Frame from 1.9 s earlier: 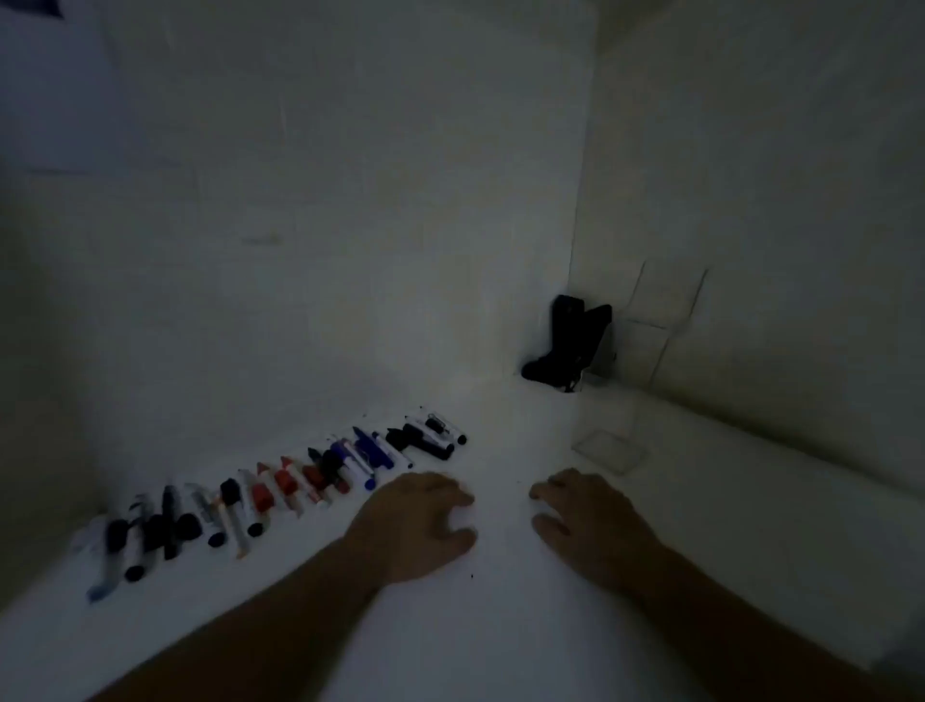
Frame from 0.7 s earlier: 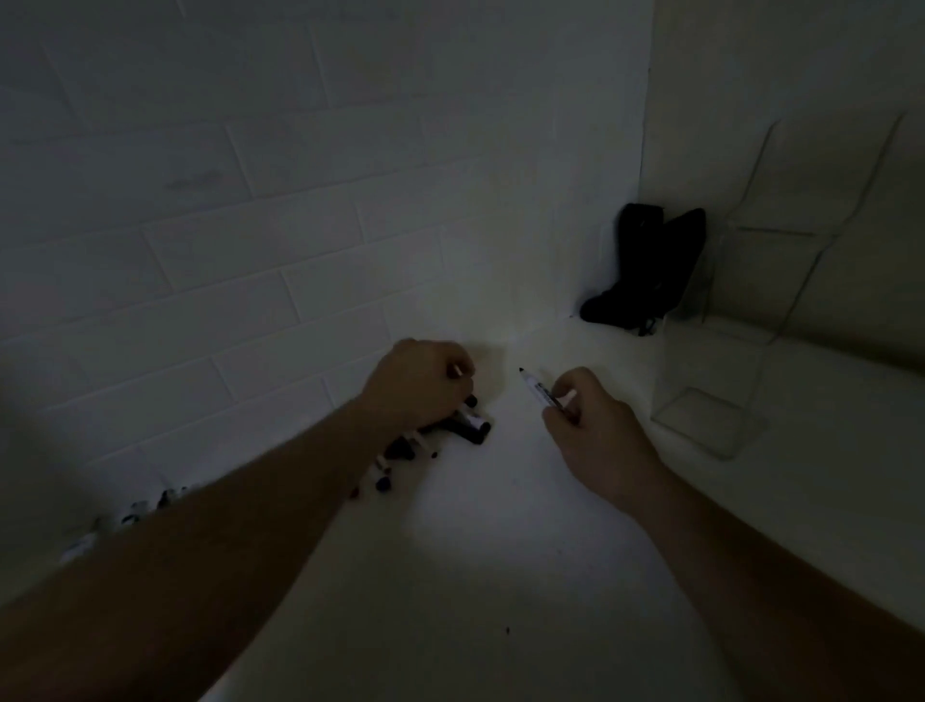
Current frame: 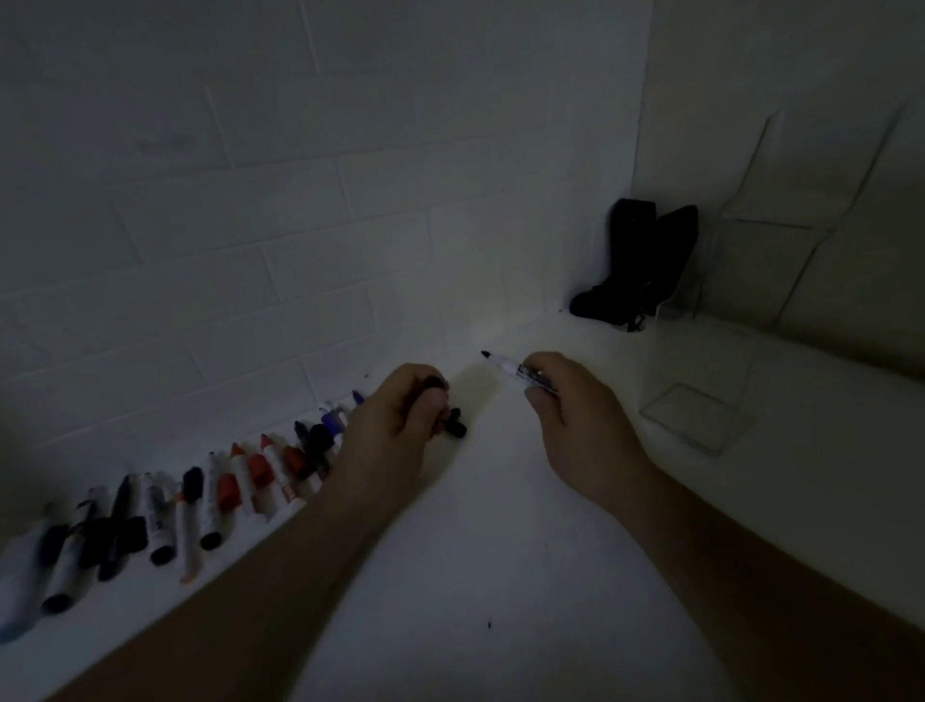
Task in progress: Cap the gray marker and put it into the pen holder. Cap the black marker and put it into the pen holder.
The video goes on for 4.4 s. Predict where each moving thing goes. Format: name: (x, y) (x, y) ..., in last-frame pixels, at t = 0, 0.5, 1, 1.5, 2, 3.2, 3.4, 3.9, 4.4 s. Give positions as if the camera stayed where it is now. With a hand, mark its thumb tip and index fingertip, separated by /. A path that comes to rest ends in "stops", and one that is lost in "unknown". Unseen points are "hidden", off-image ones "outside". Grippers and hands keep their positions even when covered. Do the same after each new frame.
gray-barreled marker: (522, 373) (499, 400) (503, 411) (504, 417) (531, 393) (649, 376) (667, 373) stops
black marker cap: (432, 385) (434, 398) (456, 410) (456, 419) (494, 375) (654, 327) (679, 319) stops
white marker with black tip: (434, 399) (434, 399) (434, 399) (434, 399) (434, 399) (434, 399) (434, 399) (424, 387) (470, 380)
left hand: (433, 389)/(448, 397) (437, 405)/(446, 380) (454, 408)/(452, 412) (438, 401)/(447, 422) (471, 412)/(477, 410) (479, 455)/(496, 452) (366, 417)/(398, 393) (356, 430)/(393, 401) (373, 430)/(405, 413)
right hand: (530, 385)/(520, 371) (489, 396)/(497, 387) (482, 403)/(501, 416) (481, 408)/(486, 416) (503, 385)/(490, 359) (640, 335)/(616, 311) (525, 414)/(500, 380) (455, 387)/(466, 414) (486, 391)/(479, 389)

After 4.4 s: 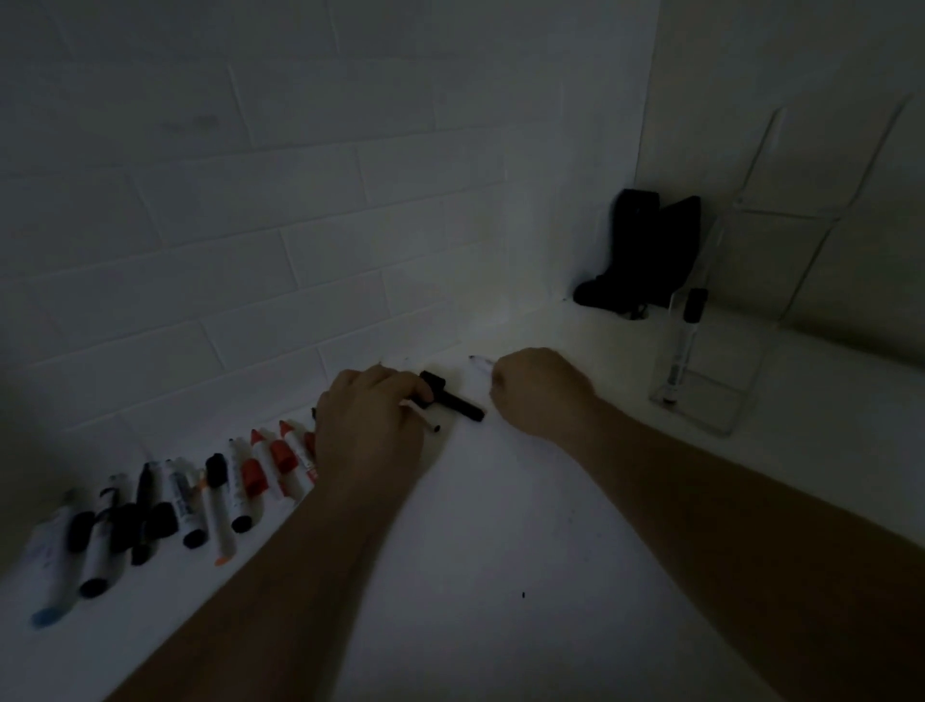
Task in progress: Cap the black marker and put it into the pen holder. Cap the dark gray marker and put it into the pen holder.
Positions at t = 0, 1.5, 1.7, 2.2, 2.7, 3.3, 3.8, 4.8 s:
white marker with black tip: (490, 366) (547, 402) (541, 410) (528, 422) (526, 432) (549, 405) (726, 298) (690, 368)
black marker cap: (432, 382) (456, 394) (458, 394) (481, 414) (482, 426) (512, 388) (731, 234) (710, 317)
left hand: (397, 416)/(426, 399) (448, 402)/(466, 391) (454, 402)/(468, 386) (479, 421)/(484, 397) (484, 430)/(484, 421) (495, 430)/(498, 383) (520, 475)/(535, 468) (478, 458)/(499, 445)
right hand: (502, 378)/(493, 377) (524, 383)/(530, 395) (516, 394)/(524, 398) (507, 419)/(507, 401) (508, 429)/(514, 426) (529, 397)/(521, 380) (722, 255)/(736, 216) (554, 395)/(532, 373)

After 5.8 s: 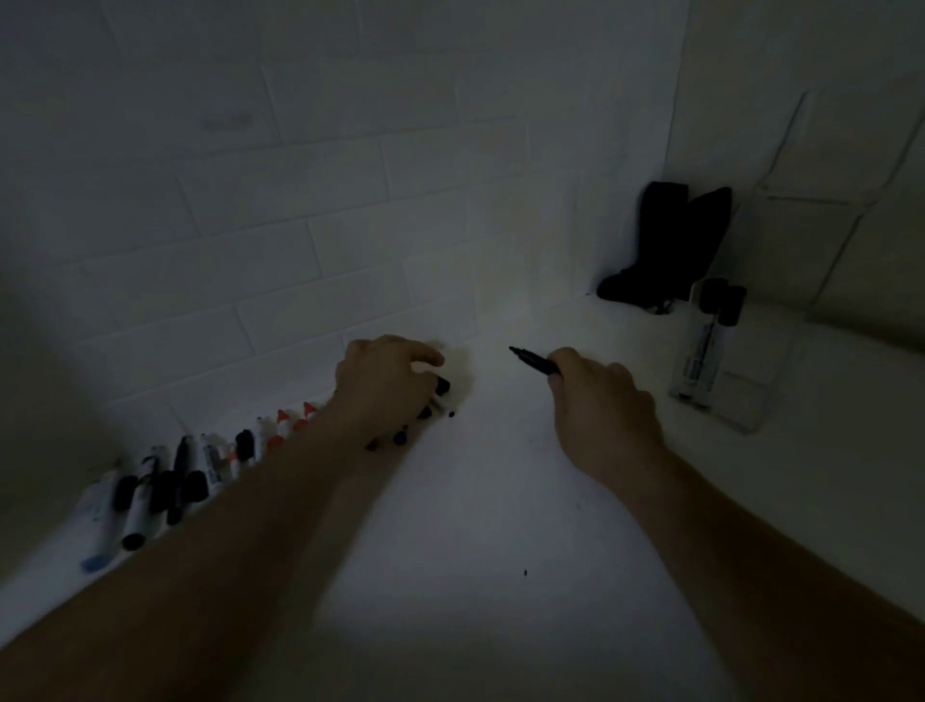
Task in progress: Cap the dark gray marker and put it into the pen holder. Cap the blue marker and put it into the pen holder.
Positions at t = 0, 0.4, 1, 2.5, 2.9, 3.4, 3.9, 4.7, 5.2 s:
dark gray marker: (543, 363) (550, 372) (540, 392) (592, 321) (764, 299) (723, 367) (715, 367) stops
dark gray marker cap: (439, 385) (453, 377) (465, 391) (563, 305) (771, 223) (732, 305) (718, 306) stops
thin white marker with blue band: (439, 404) (439, 404) (439, 404) (439, 404) (439, 404) (439, 404) (439, 404) (504, 393) (516, 385)
left hand: (425, 376)/(444, 361) (454, 375)/(448, 367) (456, 399)/(462, 377) (497, 430)/(504, 395) (536, 483)/(546, 471) (532, 483)/(544, 470) (395, 379)/(416, 355) (393, 381)/(402, 368) (446, 394)/(416, 394)
right hand: (558, 376)/(552, 375) (558, 381)/(553, 382) (519, 384)/(522, 384) (570, 325)/(568, 305) (766, 251)/(786, 204) (750, 324)/(743, 288) (567, 388)/(548, 338) (507, 382)/(502, 387) (516, 376)/(511, 389)

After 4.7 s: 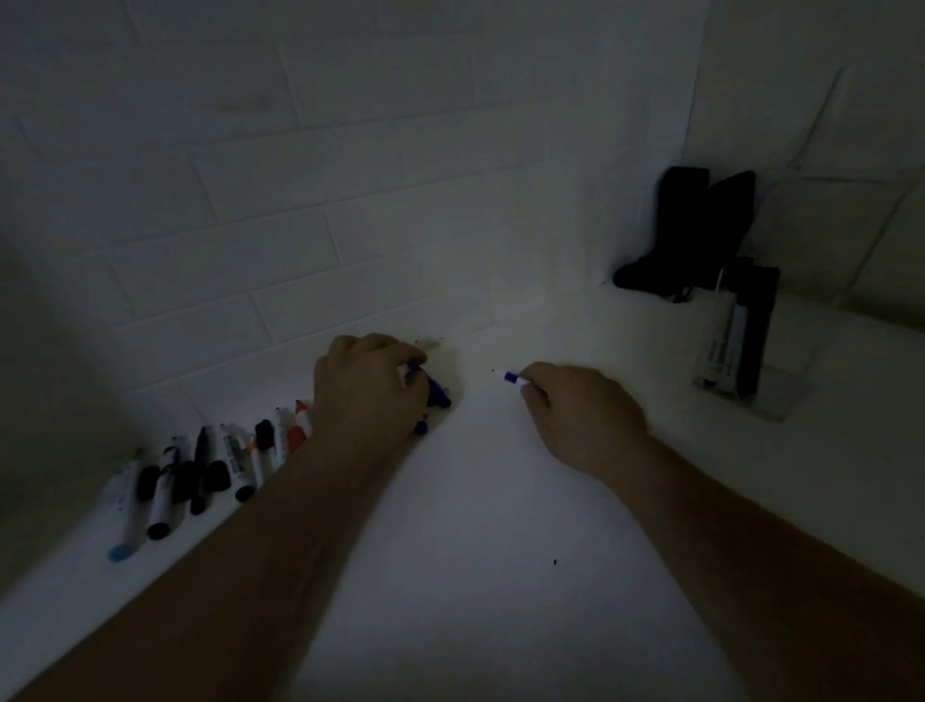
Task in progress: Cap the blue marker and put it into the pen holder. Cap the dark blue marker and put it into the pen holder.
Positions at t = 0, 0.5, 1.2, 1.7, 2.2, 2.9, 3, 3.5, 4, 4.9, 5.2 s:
thin white marker with blue band: (526, 382) (538, 374) (537, 363) (526, 365) (524, 374) (518, 381) (522, 388) (646, 240) (693, 294) (757, 367) (757, 367)
small white cap with blue end: hidden hidden (458, 361) (456, 356) (468, 368) (477, 380) (486, 382) (654, 187) (686, 237) (730, 304) (730, 304)
left hand: (412, 371)/(421, 357) (465, 384)/(434, 383) (468, 364)/(473, 351) (451, 362)/(468, 352) (465, 373)/(477, 363) (487, 381)/(484, 380) (489, 387)/(492, 385) (542, 431)/(564, 401) (564, 466)/(585, 453) (390, 385)/(423, 351) (370, 386)/(397, 348)
right hand: (529, 371)/(523, 376) (538, 365)/(532, 377) (532, 359)/(527, 372) (513, 357)/(502, 354) (510, 370)/(500, 359) (504, 381)/(497, 372) (507, 383)/(497, 372) (649, 215)/(659, 194) (777, 285)/(784, 237) (496, 402)/(481, 370) (455, 385)/(456, 403)

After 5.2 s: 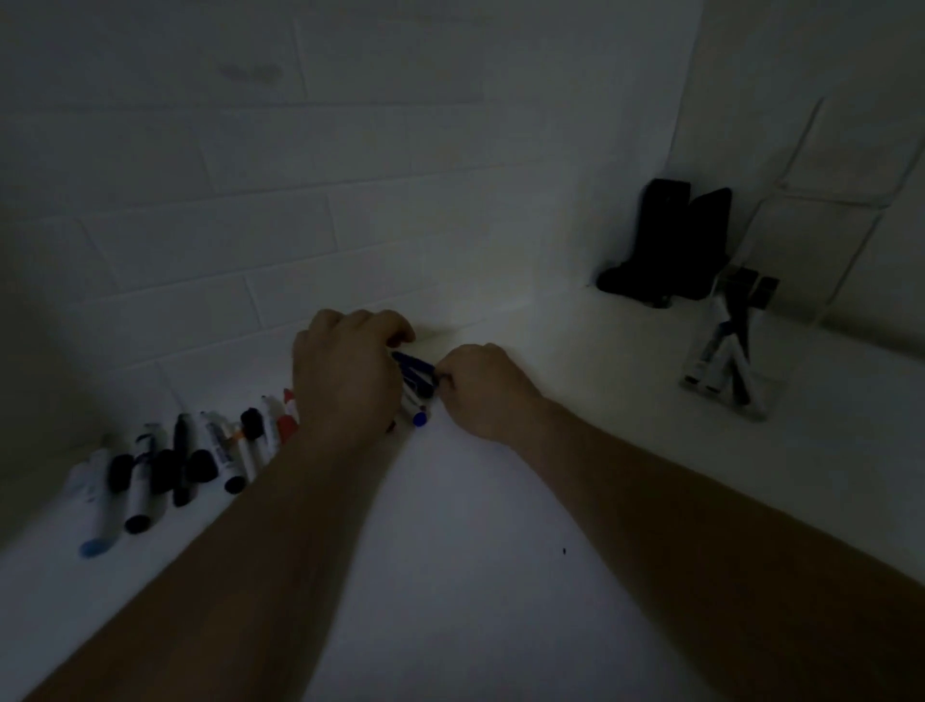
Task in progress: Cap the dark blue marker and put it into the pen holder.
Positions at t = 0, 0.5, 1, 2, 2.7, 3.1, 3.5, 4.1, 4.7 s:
dark blue marker: (419, 366) (552, 348) (542, 359) (525, 372) (534, 377) (533, 377) (635, 274) (775, 347) (763, 350)
dark blue marker cap: (418, 384) (415, 377) (437, 385) (472, 363) (492, 374) (495, 369) (633, 228) (781, 285) (759, 295)
left hand: (370, 375)/(399, 338) (429, 379)/(420, 350) (442, 381)/(436, 362) (448, 366)/(465, 359) (479, 369)/(476, 375) (487, 374)/(485, 371) (557, 422)/(561, 396) (577, 462)/(590, 436) (510, 407)/(530, 404)
right hand: (452, 378)/(451, 396) (548, 360)/(548, 344) (537, 363)/(536, 358) (516, 374)/(499, 365) (515, 373)/(506, 376) (515, 376)/(502, 374) (629, 263)/(629, 248) (803, 283)/(782, 261) (679, 339)/(660, 298)

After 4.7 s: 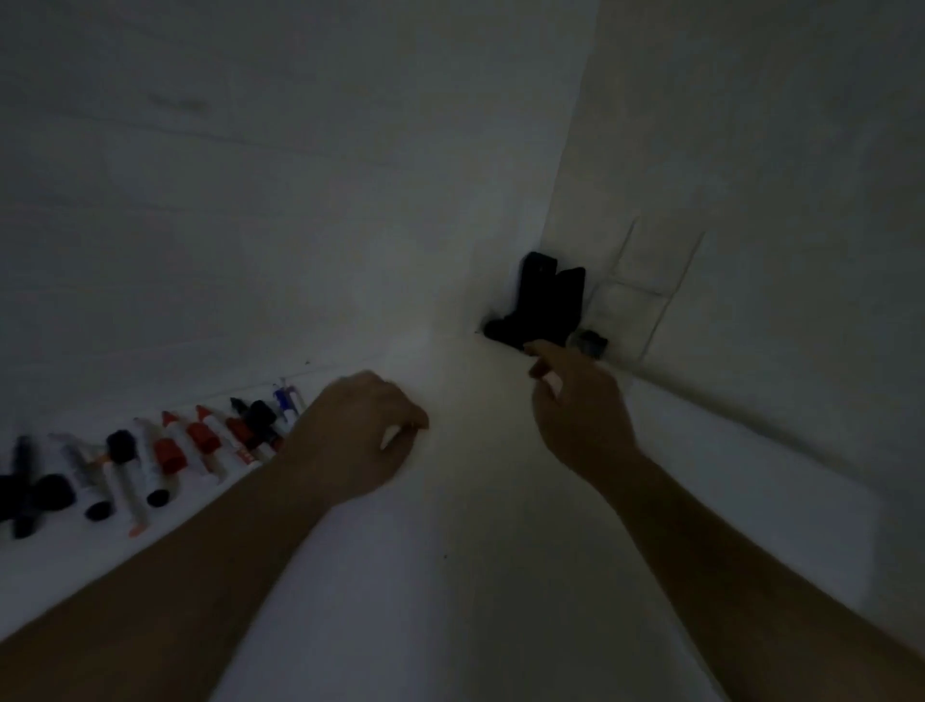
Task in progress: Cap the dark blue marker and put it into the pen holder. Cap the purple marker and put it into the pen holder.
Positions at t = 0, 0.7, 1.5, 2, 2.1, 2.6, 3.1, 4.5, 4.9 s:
thin white marker with purple band: (298, 400) (299, 404) (447, 392) (466, 390) (467, 390) (475, 389) (437, 408) (433, 411) (598, 298)
small white cap with purple end: hidden hidden hidden hidden hidden (373, 407) (376, 410) (402, 401) (571, 274)
left hand: (407, 430)/(426, 428) (226, 357)/(257, 328) (313, 376)/(306, 361) (301, 377)/(316, 371) (303, 373)/(311, 374) (378, 409)/(384, 392) (379, 417)/(387, 400) (377, 413)/(396, 387) (414, 457)/(424, 452)
right hand: (544, 378)/(531, 345) (319, 413)/(324, 440) (433, 400)/(421, 396) (437, 394)/(425, 393) (434, 395)/(424, 393) (449, 390)/(448, 390) (404, 409)/(425, 411) (421, 406)/(412, 393) (573, 293)/(583, 284)

